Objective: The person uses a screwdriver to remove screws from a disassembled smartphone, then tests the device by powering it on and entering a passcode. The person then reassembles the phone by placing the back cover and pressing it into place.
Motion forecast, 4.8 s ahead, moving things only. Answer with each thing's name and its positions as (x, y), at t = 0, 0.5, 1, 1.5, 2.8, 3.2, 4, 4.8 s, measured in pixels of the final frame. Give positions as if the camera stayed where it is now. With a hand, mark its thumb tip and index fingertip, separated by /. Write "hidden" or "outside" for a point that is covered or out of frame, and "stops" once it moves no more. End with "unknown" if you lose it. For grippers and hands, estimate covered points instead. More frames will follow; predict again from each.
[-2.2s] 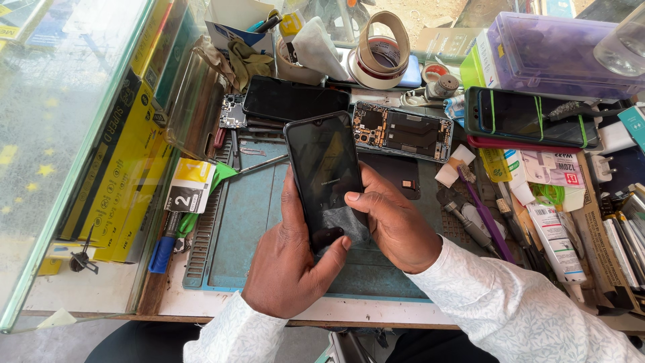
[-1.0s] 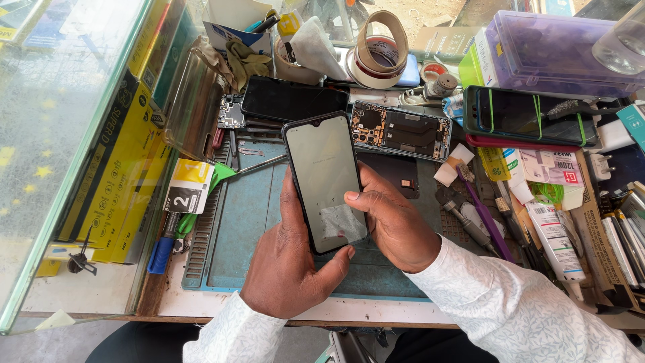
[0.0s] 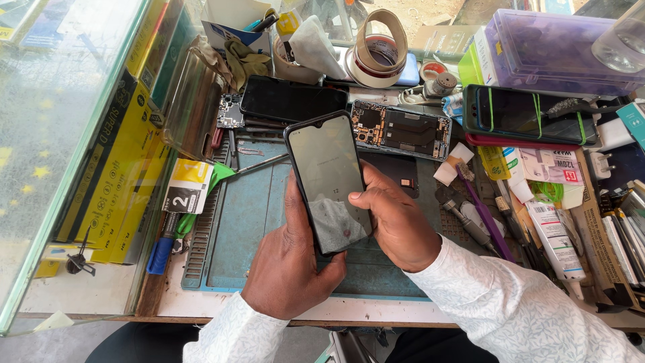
smartphone with open back: (329, 183) (328, 182) (329, 182) (327, 182) (322, 182) (322, 181) (319, 183) (316, 183)
left hand: (335, 256)/(286, 167) (336, 255)/(289, 168) (333, 256)/(286, 167) (333, 257)/(285, 169) (328, 254)/(283, 168) (329, 254)/(282, 168) (325, 257)/(279, 168) (346, 239)/(280, 153)
right hand: (358, 195)/(331, 164) (333, 212)/(324, 165) (355, 206)/(331, 163) (341, 220)/(327, 164) (349, 225)/(327, 159) (358, 219)/(327, 161) (351, 230)/(328, 157) (354, 216)/(330, 163)

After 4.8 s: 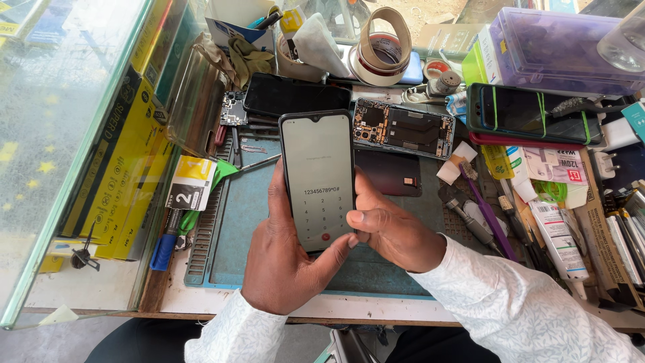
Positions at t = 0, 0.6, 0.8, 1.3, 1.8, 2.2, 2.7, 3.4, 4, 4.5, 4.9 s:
smartphone with open back: (319, 180) (318, 180) (319, 180) (319, 179) (320, 179) (322, 179) (324, 180) (326, 180) (312, 192) (289, 225) (288, 224)
left hand: (349, 237)/(283, 150) (343, 233)/(282, 152) (343, 232)/(282, 153) (347, 236)/(282, 153) (356, 250)/(282, 156) (338, 247)/(283, 161) (336, 248)/(282, 164) (350, 244)/(289, 161) (324, 224)/(291, 151) (318, 231)/(273, 160) (301, 236)/(252, 145)
right hand: (358, 214)/(332, 160) (358, 204)/(332, 160) (359, 202)/(335, 160) (364, 197)/(336, 158) (361, 194)/(335, 157) (363, 189)/(333, 157) (362, 188)/(336, 155) (349, 198)/(326, 158) (323, 222)/(319, 181) (314, 268)/(289, 209) (308, 271)/(315, 170)

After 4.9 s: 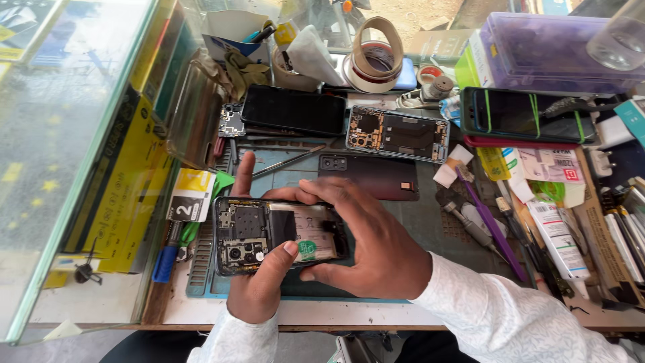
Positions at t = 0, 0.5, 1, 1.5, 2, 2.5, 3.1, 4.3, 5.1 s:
smartphone with open back: (282, 235) (299, 223) (306, 218) (323, 225) (331, 239) (326, 258) (308, 253) (319, 252) (317, 252)
small SIM tray: (406, 186) (406, 186) (406, 186) (406, 186) (406, 186) (406, 186) (406, 186) (377, 190) (370, 180)
left hand: (294, 246)/(245, 159) (241, 208)/(248, 163) (253, 204)/(260, 186) (291, 246)/(296, 181) (357, 304)/(309, 191) (354, 295)/(316, 202) (342, 269)/(302, 198) (348, 279)/(313, 199) (349, 268)/(314, 202)
right hand: (304, 281)/(307, 181) (323, 267)/(329, 150) (339, 272)/(343, 137) (344, 289)/(333, 175) (351, 307)/(334, 184) (348, 332)/(321, 202) (412, 176)/(414, 169) (389, 200)/(389, 191) (366, 191)/(366, 176)

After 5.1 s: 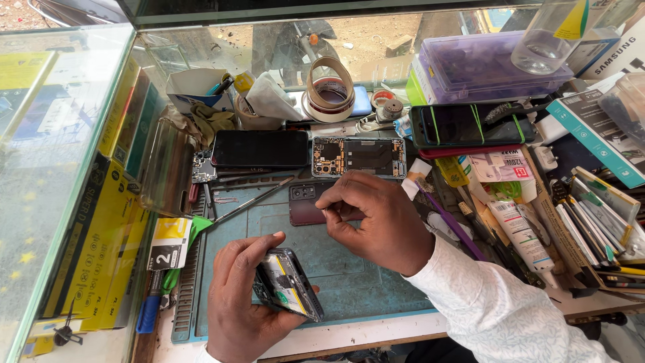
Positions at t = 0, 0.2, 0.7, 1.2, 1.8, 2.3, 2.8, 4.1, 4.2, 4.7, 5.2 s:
smartphone with open back: (285, 284) (285, 285) (284, 284) (283, 285) (275, 282) (264, 266) (269, 262) (271, 264) (268, 265) (271, 269) (273, 267)
small SIM tray: (331, 207) (333, 208) (328, 208) (325, 206) (321, 204) (311, 230) (309, 236) (312, 245) (312, 243) hidden hidden
left hand: (320, 295)/(277, 236) (319, 295)/(276, 236) (318, 294)/(276, 235) (311, 297)/(278, 233) (304, 299)/(268, 233) (286, 284)/(258, 227) (292, 283)/(266, 224) (291, 288)/(276, 225) (291, 286)/(271, 225) (293, 296)/(275, 230) (294, 297)/(276, 228)
right hand: (327, 217)/(323, 205) (328, 218)/(326, 204) (326, 219)/(320, 203) (323, 221)/(321, 212) (334, 210)/(328, 200) (325, 231)/(315, 226) (316, 243)/(312, 236) (321, 251)/(315, 244) (324, 239)/(312, 239) (319, 244)/(310, 244) (318, 241)/(307, 244)

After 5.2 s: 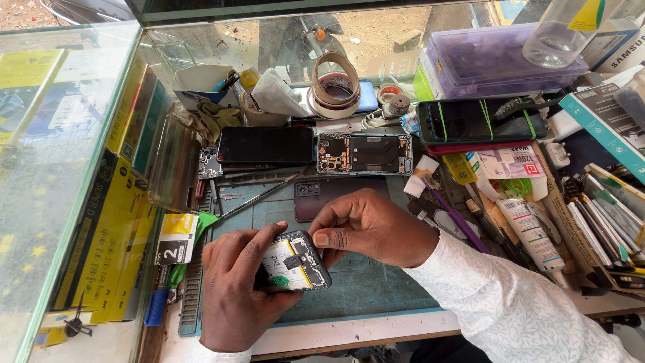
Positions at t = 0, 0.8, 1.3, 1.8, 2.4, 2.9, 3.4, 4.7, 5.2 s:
smartphone with open back: (277, 263) (293, 267) (296, 276) (295, 273) (296, 271) (295, 274) (295, 275) hidden (246, 305)
left hand: (298, 293)/(280, 224) (312, 302)/(306, 226) (318, 307)/(316, 235) (323, 311)/(318, 230) (331, 308)/(314, 235) (327, 283)/(287, 217) (330, 271)/(286, 211) (315, 217)/(304, 208) (232, 236)/(234, 223)
right hand: (321, 237)/(311, 241) (352, 200)/(353, 182) (369, 222)/(350, 191) (359, 218)/(343, 200) (353, 218)/(335, 203) (345, 217)/(337, 204) (383, 194)/(380, 188) unknown

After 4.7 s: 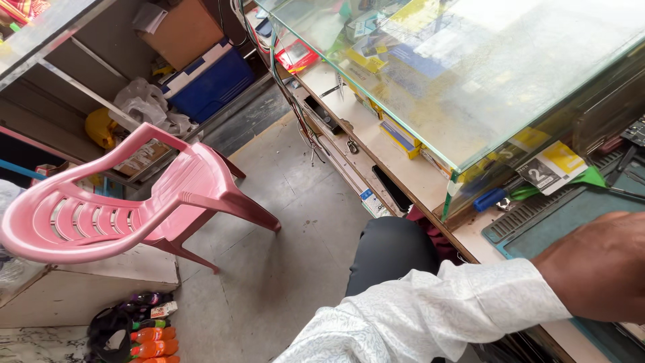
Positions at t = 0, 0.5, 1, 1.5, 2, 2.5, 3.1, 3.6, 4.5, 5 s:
dark phone back cover: hidden hidden (610, 281) outside (615, 293) (591, 290) (580, 289) (578, 288) (586, 290) (587, 293)
left hand: outside (568, 230)/(570, 220) (567, 232)/(564, 235) (538, 210)/(539, 209) (502, 245)/(512, 233) (500, 248)/(505, 239) (499, 255)/(504, 244) (497, 258)/(509, 244) (496, 258)/(522, 239) (482, 296)/(525, 232)

